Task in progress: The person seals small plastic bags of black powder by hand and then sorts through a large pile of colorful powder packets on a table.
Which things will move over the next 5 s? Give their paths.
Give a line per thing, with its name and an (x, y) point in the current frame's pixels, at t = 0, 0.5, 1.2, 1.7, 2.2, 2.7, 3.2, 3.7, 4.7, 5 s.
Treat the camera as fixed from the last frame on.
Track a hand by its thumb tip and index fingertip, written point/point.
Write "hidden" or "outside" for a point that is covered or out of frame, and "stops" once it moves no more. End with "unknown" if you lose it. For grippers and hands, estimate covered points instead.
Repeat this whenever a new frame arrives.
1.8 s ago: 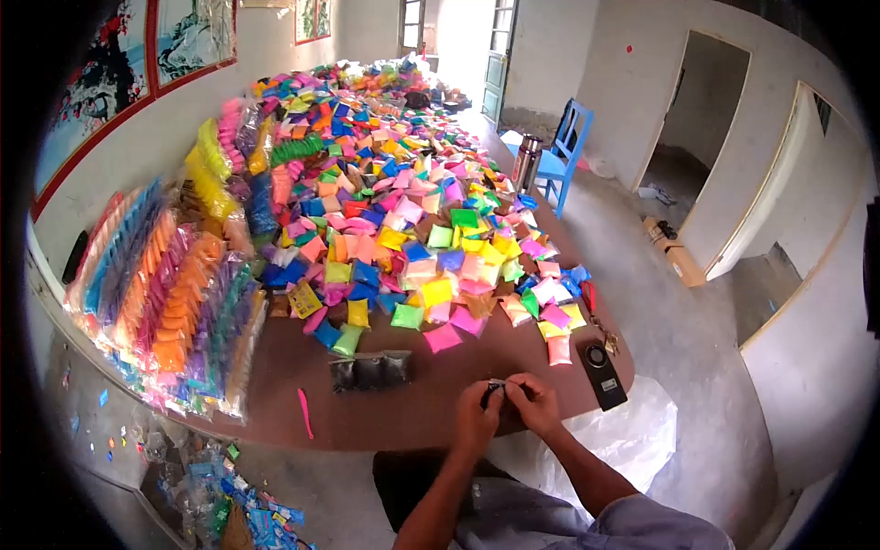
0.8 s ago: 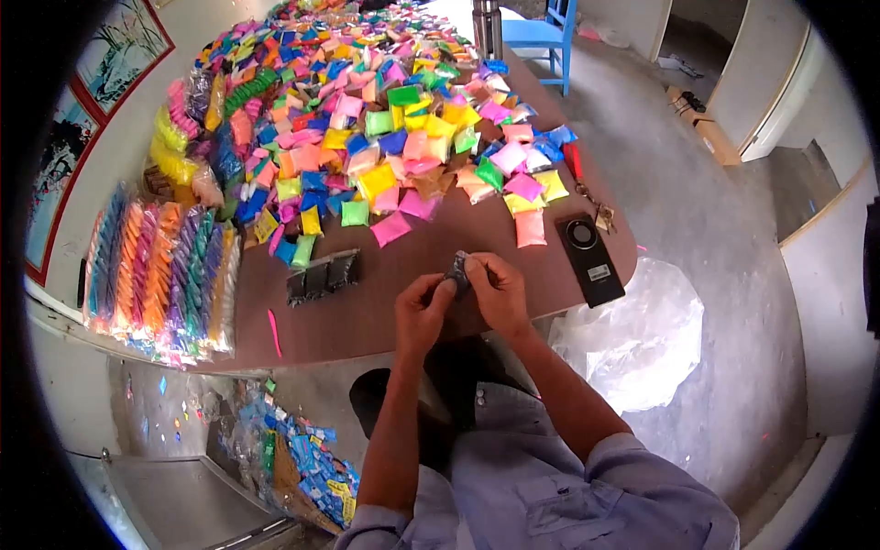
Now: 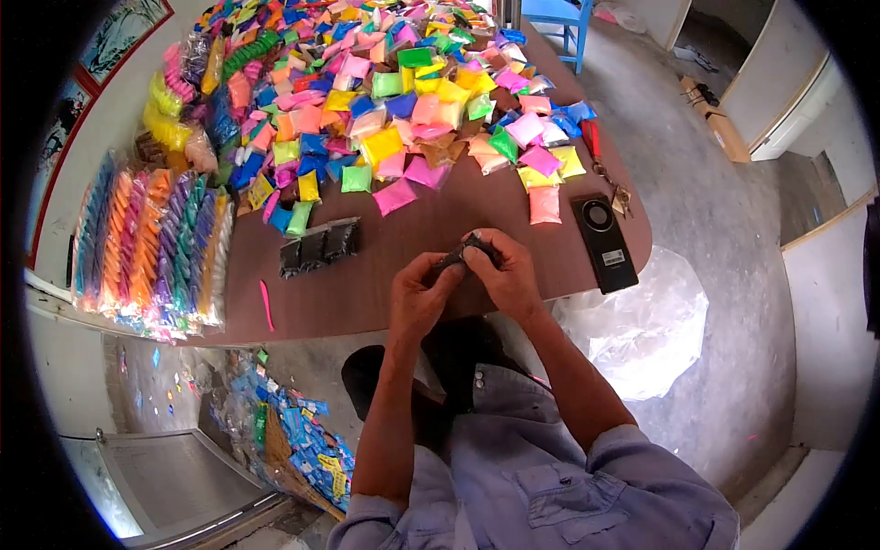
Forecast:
small bag of black powder: (465, 253) (460, 258) (464, 256) (458, 247) (453, 247) (449, 252) (439, 250) (462, 251) (457, 266) (454, 267)
left hand: (459, 265)/(457, 261) (453, 265)/(454, 259) (460, 267)/(456, 255) (453, 264)/(449, 249) (452, 262)/(444, 246) (450, 264)/(447, 252) (440, 260)/(433, 248) (452, 266)/(446, 251) (441, 265)/(443, 258) (440, 261)/(444, 257)

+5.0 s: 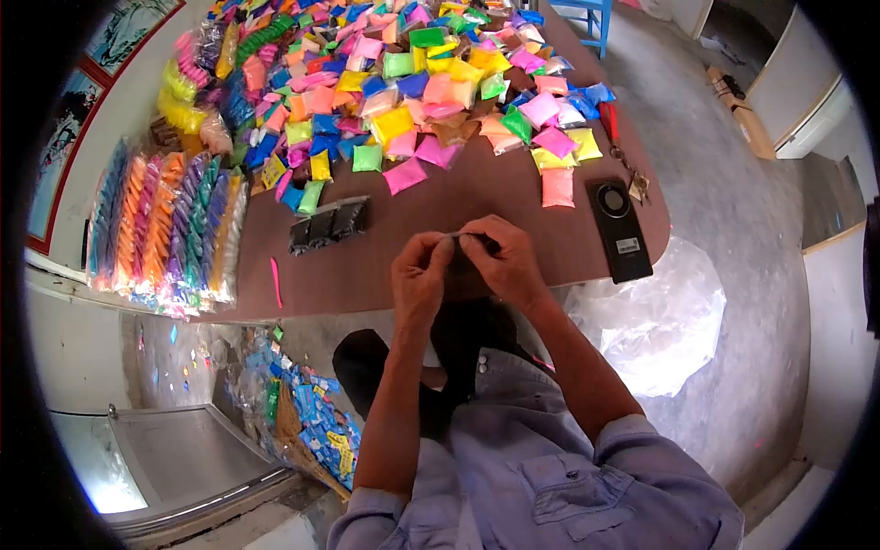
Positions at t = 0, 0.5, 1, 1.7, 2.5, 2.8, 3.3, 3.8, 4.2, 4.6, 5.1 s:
left hand: (445, 242)/(450, 237) (450, 244)/(454, 242) (451, 249)/(449, 240) (464, 254)/(458, 240) (460, 252)/(457, 248) (450, 246)/(453, 238) (442, 244)/(449, 244) (438, 240)/(443, 241) (442, 245)/(443, 242) stops
right hand: (467, 239)/(465, 232) (467, 238)/(466, 236) (473, 232)/(473, 234) (485, 216)/(485, 220) (465, 233)/(466, 234) stops

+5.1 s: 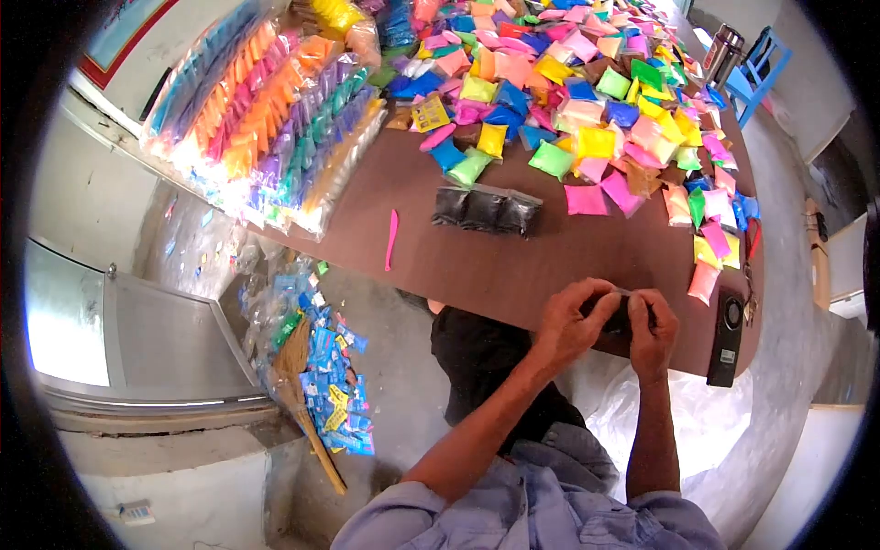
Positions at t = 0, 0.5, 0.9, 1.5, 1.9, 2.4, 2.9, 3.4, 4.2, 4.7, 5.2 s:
left hand: (611, 298)/(612, 295) (613, 303)/(613, 296) (609, 307)/(610, 299) (613, 315)/(612, 297) (610, 319)/(611, 300) (611, 318)/(609, 301) (608, 310)/(607, 297) stops

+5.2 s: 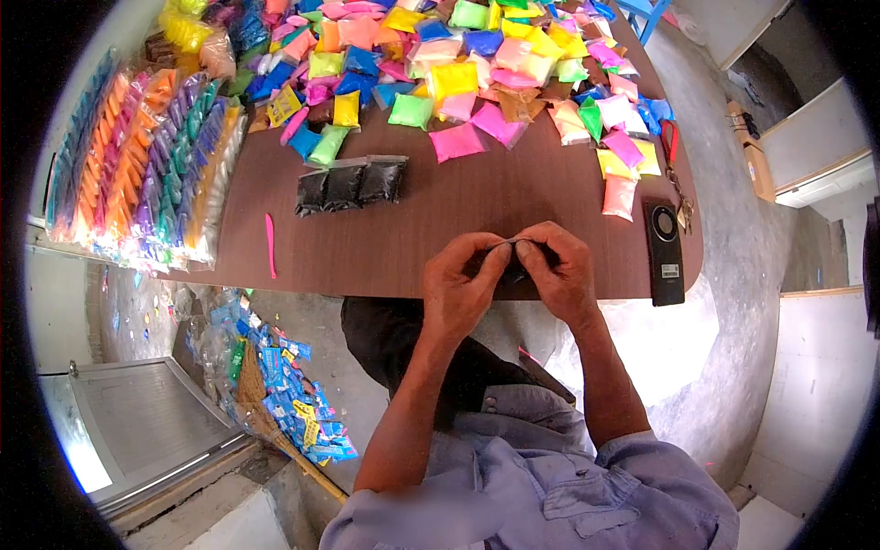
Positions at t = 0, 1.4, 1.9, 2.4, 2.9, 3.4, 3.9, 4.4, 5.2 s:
small bag of black powder: (513, 261) (517, 248) (518, 244) (517, 237) (489, 250) (321, 243) stops
left hand: (503, 251)/(502, 243) (514, 263)/(508, 245) (514, 265)/(507, 245) (519, 266)/(501, 225) (492, 273)/(482, 240) (328, 248)/(310, 233) (321, 248)/(304, 229) stops
right hand: (521, 245)/(520, 240) (535, 237)/(531, 232) (537, 235)/(533, 228) (537, 231)/(534, 223) (521, 243)/(526, 220) (523, 242)/(522, 227) (525, 242)/(523, 229) (597, 178)/(599, 163) (590, 140)/(601, 115)

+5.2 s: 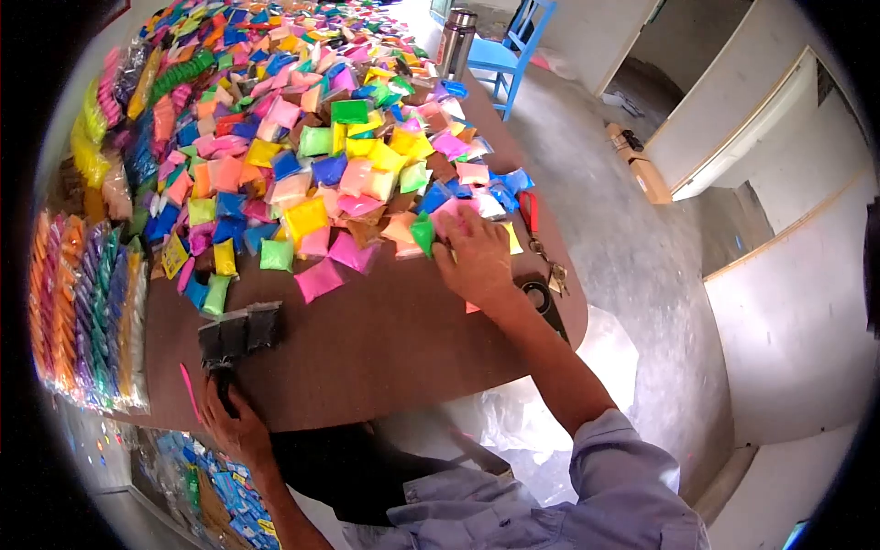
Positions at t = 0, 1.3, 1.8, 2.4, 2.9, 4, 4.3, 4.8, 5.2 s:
right hand: (440, 246)/(447, 217) (364, 209)/(368, 172) (412, 223)/(414, 191) (383, 208)/(402, 159) (298, 135)/(315, 98) (321, 182)/(331, 158) (281, 151)/(297, 121) (259, 133)/(253, 104) (370, 173)/(380, 151)

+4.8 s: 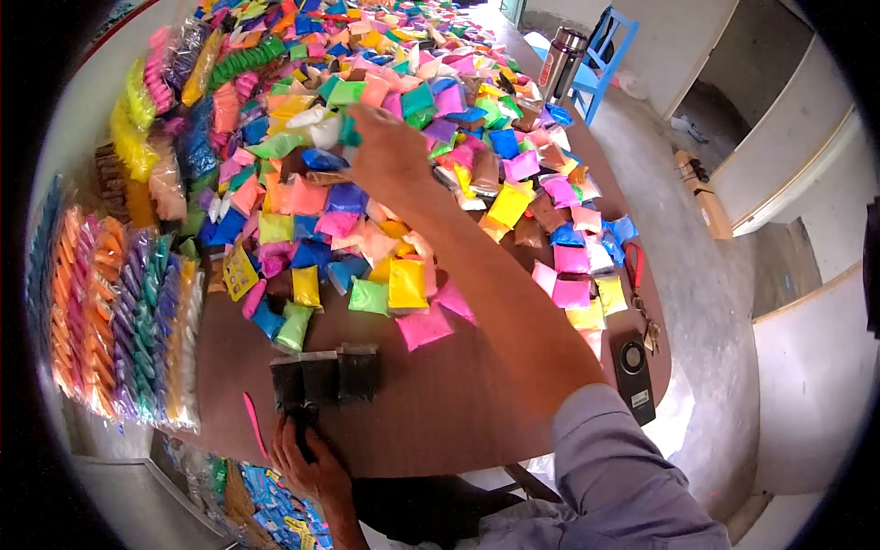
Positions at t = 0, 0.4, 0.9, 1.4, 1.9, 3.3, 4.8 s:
small bag of black powder: hidden hidden (497, 177) (494, 363) (467, 449) (481, 449) (484, 430)
left hand: (305, 434)/(288, 420) (305, 432)/(288, 418) (306, 435)/(288, 421) (308, 434)/(287, 419) (465, 460)/(449, 439) (470, 440)/(468, 438) (491, 454)/(477, 455)
right hand: (359, 148)/(351, 112) (485, 209)/(497, 186) (505, 183)/(511, 174) (515, 374)/(508, 352) (493, 453)/(491, 439) (486, 435)/(485, 429) (501, 421)/(495, 414)

